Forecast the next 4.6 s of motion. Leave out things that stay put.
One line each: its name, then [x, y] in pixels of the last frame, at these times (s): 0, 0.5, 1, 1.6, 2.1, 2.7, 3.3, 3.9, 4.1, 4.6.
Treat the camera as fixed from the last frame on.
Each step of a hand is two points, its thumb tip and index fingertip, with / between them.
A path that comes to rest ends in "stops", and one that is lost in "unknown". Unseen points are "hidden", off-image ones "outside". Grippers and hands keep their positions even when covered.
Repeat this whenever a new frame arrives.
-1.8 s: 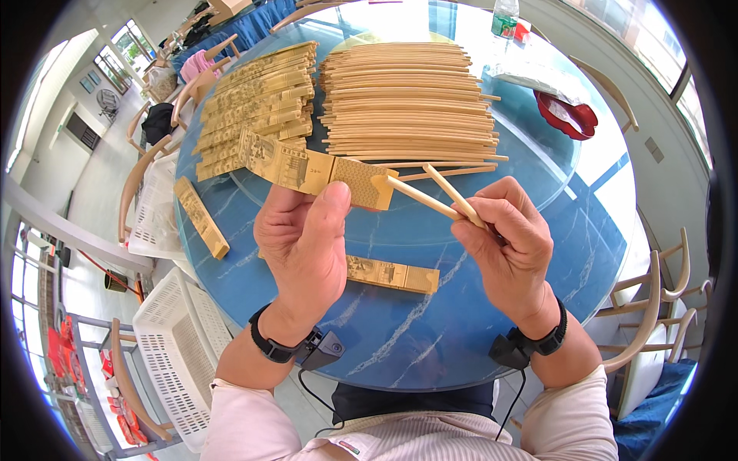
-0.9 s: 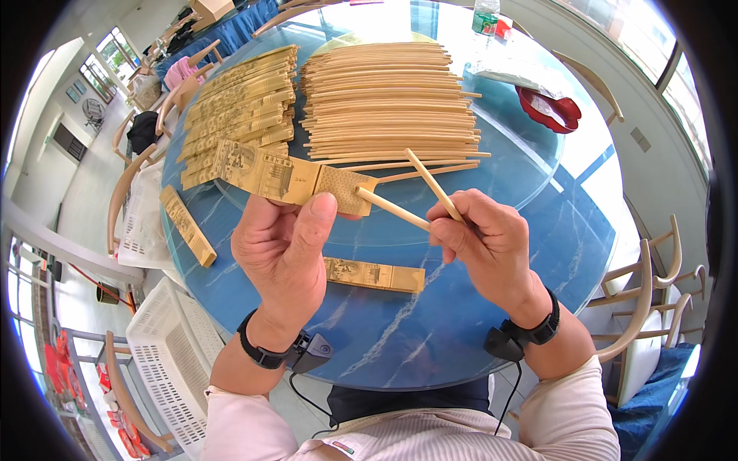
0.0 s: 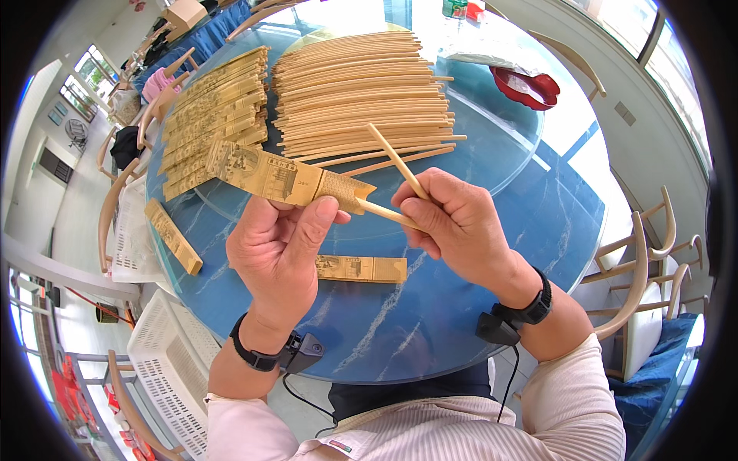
printed tan paper chopstick sleeve: [283, 180] [258, 155] [262, 147] [300, 148] [224, 196] [241, 192] [260, 204] [281, 175] [289, 168] [176, 140]
pair of wooden chopsticks: [417, 210] [398, 208] [388, 222] [418, 224] [339, 223] [361, 243] [364, 252] hidden hidden hidden
left hand: [321, 207]/[314, 179] [291, 186]/[296, 175] [299, 190]/[304, 183] [374, 215]/[375, 181] [186, 155]/[207, 163] [222, 156]/[251, 175] [228, 162]/[262, 185] [355, 176]/[348, 160] [349, 176]/[333, 160] [200, 119]/[196, 119]
right hand: [403, 198]/[399, 209] [396, 225]/[396, 213] [397, 221]/[386, 253] [386, 253]/[382, 190] [391, 250]/[382, 249] [380, 255]/[357, 239] [369, 256]/[351, 243] [393, 204]/[395, 226] [394, 203]/[402, 223] [395, 197]/[401, 211]

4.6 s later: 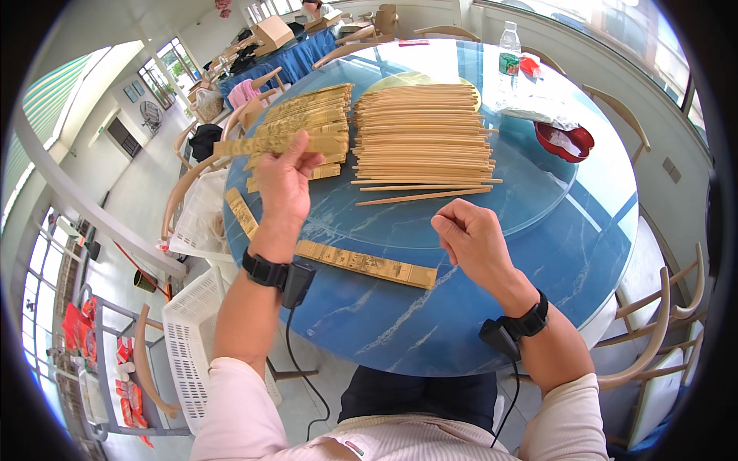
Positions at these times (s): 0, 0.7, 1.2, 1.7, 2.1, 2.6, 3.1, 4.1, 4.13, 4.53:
pair of wooden chopsticks: [424, 192] [424, 192] [433, 193] [436, 202] [489, 223] [523, 180] [496, 189] [477, 202] [476, 199] [451, 212]
printed tan paper chopstick sleeve: [360, 263] [360, 263] [360, 263] [360, 263] [360, 263] [387, 268] [368, 264] [403, 188] [398, 182] [358, 180]
left hand: [299, 134]/[294, 132] [332, 159]/[330, 160] [368, 199]/[367, 188] [361, 214]/[354, 207] [374, 225]/[372, 219] [383, 266]/[382, 255] [393, 287]/[404, 261] [409, 198]/[418, 202] [405, 192]/[414, 195] [372, 193]/[379, 177]
right hand: [435, 218]/[438, 230] [450, 201]/[453, 215] [493, 166]/[489, 180] [499, 158]/[493, 169] [415, 231]/[424, 221] [488, 166]/[489, 181] [474, 172]/[465, 187] [453, 195]/[458, 191] [455, 192]/[458, 188] [449, 221]/[455, 214]

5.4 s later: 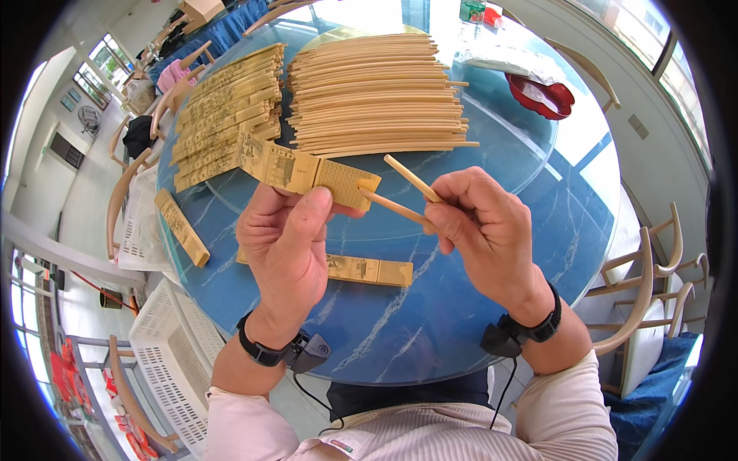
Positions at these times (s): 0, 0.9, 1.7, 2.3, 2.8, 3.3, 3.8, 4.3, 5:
pair of wooden chopsticks: [429, 211] [413, 217] [419, 213] [383, 184] [369, 189] [398, 218] [389, 238] [385, 255] hidden
printed tan paper chopstick sleeve: [300, 172] [301, 159] [312, 172] [261, 148] [239, 160] [245, 174] [216, 200] [237, 214] [298, 169]
left hand: [314, 195]/[317, 163] [332, 194]/[340, 175] [404, 216]/[402, 198] [278, 156]/[286, 143] [215, 146]/[230, 127] [244, 167]/[251, 142] [262, 204]/[276, 155] [167, 178]/[193, 195] [312, 147]/[371, 163]
right hand: [429, 207]/[436, 202] [420, 217]/[427, 229] [414, 223]/[417, 162] [418, 206]/[426, 200] [410, 201]/[409, 210] [443, 167]/[397, 191] [412, 202]/[401, 238] [396, 211]/[377, 242] [416, 188]/[389, 222]

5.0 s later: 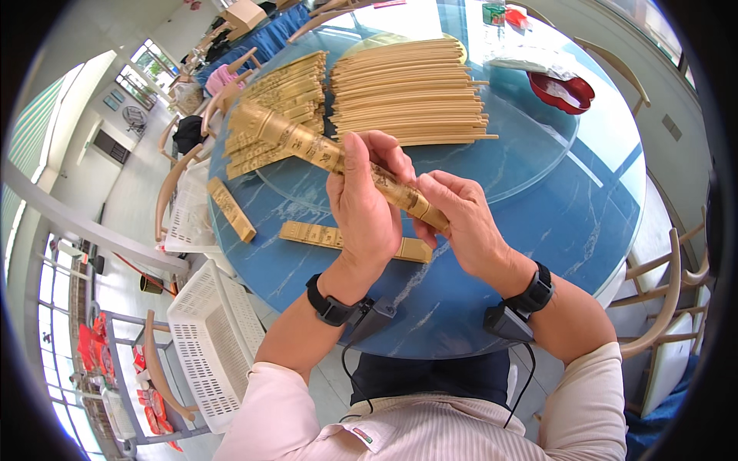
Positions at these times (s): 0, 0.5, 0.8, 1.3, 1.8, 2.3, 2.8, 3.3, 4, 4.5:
printed tan paper chopstick sleeve: [334, 158] [332, 157] [230, 83] hidden hidden hidden hidden hidden hidden hidden
pair of wooden chopsticks: hidden hidden [418, 146] [418, 146] [414, 148] [414, 155] [429, 163] [433, 158] [441, 159] [439, 172]
left hand: [339, 134]/[387, 148] [366, 162]/[360, 158] [241, 71]/[239, 74] [253, 123]/[257, 131] [331, 164]/[328, 150] [341, 165]/[342, 150] [341, 170]/[340, 164] [338, 166]/[336, 163] [369, 173]/[370, 161] [358, 181]/[357, 172]
right hand: [428, 170]/[408, 201] [400, 197]/[416, 205] [404, 202]/[421, 205] [404, 201]/[422, 204] [425, 177]/[439, 181] [471, 133]/[479, 141] [505, 110]/[508, 118] [507, 110]/[511, 116] [500, 143]/[488, 130] [494, 158]/[486, 155]

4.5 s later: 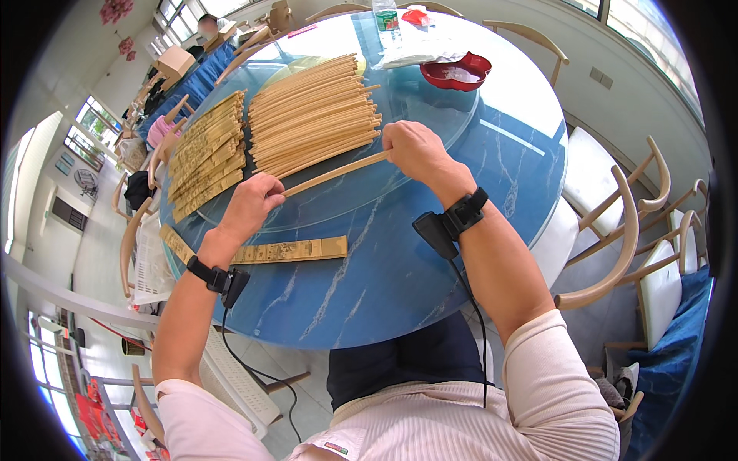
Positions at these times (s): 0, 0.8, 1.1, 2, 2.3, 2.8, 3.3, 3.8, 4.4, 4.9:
pair of wooden chopsticks: [336, 173] [311, 189] [363, 166] [337, 198] [349, 163] [331, 166] [350, 182] [340, 189] [323, 193] [320, 186]
printed tan paper chopstick sleeve: [286, 250] [286, 250] [289, 251] [294, 236] [295, 191] [250, 163] [237, 187] [233, 189] [239, 179] [258, 162]
left hand: [280, 199]/[277, 191] [242, 193]/[244, 183] [306, 254]/[304, 232] [303, 252]/[295, 222] [318, 232]/[308, 211] [259, 163]/[266, 156] [245, 190]/[240, 167] [238, 194]/[234, 173] [247, 187]/[246, 177] [312, 196]/[314, 188]
right hand: [398, 150]/[391, 149] [310, 192]/[317, 179] [336, 122]/[336, 147] [316, 222]/[333, 217] [323, 183]/[331, 171] [330, 176]/[336, 170] [332, 184]/[331, 172] [324, 191]/[329, 182] [323, 201]/[319, 191] [313, 187]/[316, 178]

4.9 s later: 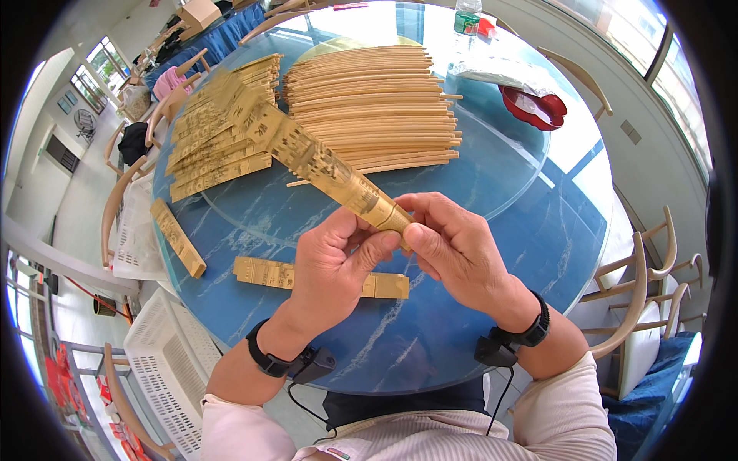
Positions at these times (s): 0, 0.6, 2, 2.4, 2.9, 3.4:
pair of wooden chopsticks: [409, 221] hidden [344, 234] [371, 256] [372, 259] hidden
printed tan paper chopstick sleeve: [311, 159] [319, 171] [244, 194] [284, 205] [291, 204] [279, 178]
left hand: [399, 235]/[395, 219] [413, 251]/[412, 237] [204, 162]/[225, 178] [245, 168]/[279, 189] [269, 168]/[296, 189] [337, 202]/[350, 175]
right hand: [410, 227]/[395, 204] [416, 217]/[410, 179] [389, 248]/[368, 238] [380, 257]/[375, 252] [379, 261]/[380, 258] [388, 247]/[385, 249]

